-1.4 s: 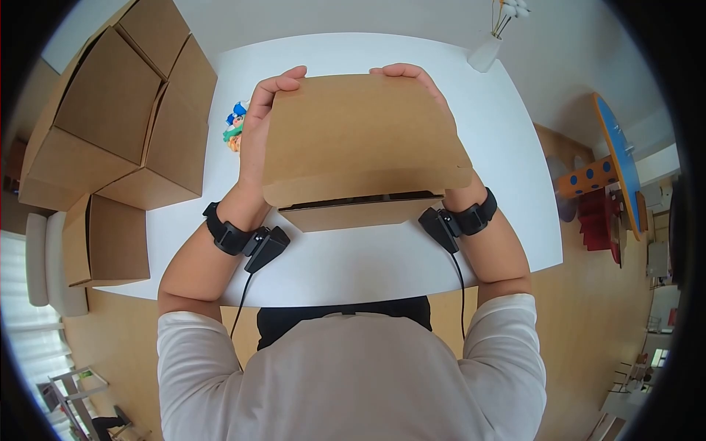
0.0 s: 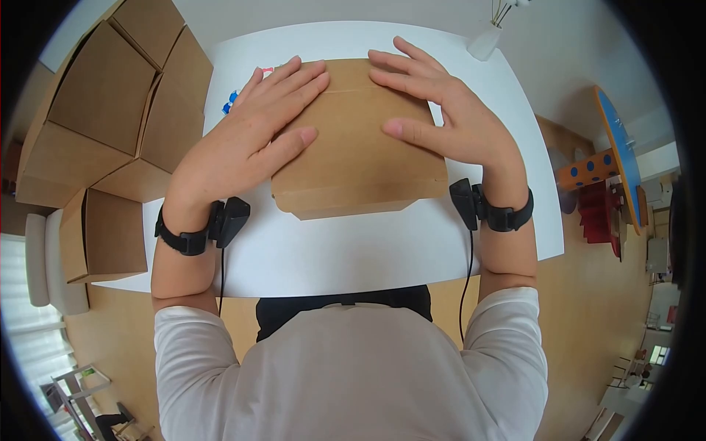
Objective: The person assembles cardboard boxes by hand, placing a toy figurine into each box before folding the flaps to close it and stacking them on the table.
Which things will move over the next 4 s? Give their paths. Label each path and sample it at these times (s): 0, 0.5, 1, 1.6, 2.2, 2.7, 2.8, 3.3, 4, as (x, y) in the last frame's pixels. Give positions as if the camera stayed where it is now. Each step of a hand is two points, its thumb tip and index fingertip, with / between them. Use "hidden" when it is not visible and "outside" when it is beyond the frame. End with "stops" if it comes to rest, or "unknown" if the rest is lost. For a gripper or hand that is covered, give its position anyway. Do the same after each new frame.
brown cardboard box: (357, 139) (351, 139) (356, 140) (356, 140) (352, 140) (354, 141) (354, 144) (350, 160) (141, 271)
left hand: (304, 130)/(327, 79) (326, 211)/(342, 98) (337, 205)/(363, 132) (331, 228)/(361, 151) (327, 220)/(364, 141) (332, 208)/(367, 116) (333, 210)/(368, 117) (302, 216)/(254, 135) (146, 307)/(103, 309)
right hand: (390, 129)/(375, 78) (407, 192)/(355, 105) (415, 186)/(369, 109) unknown

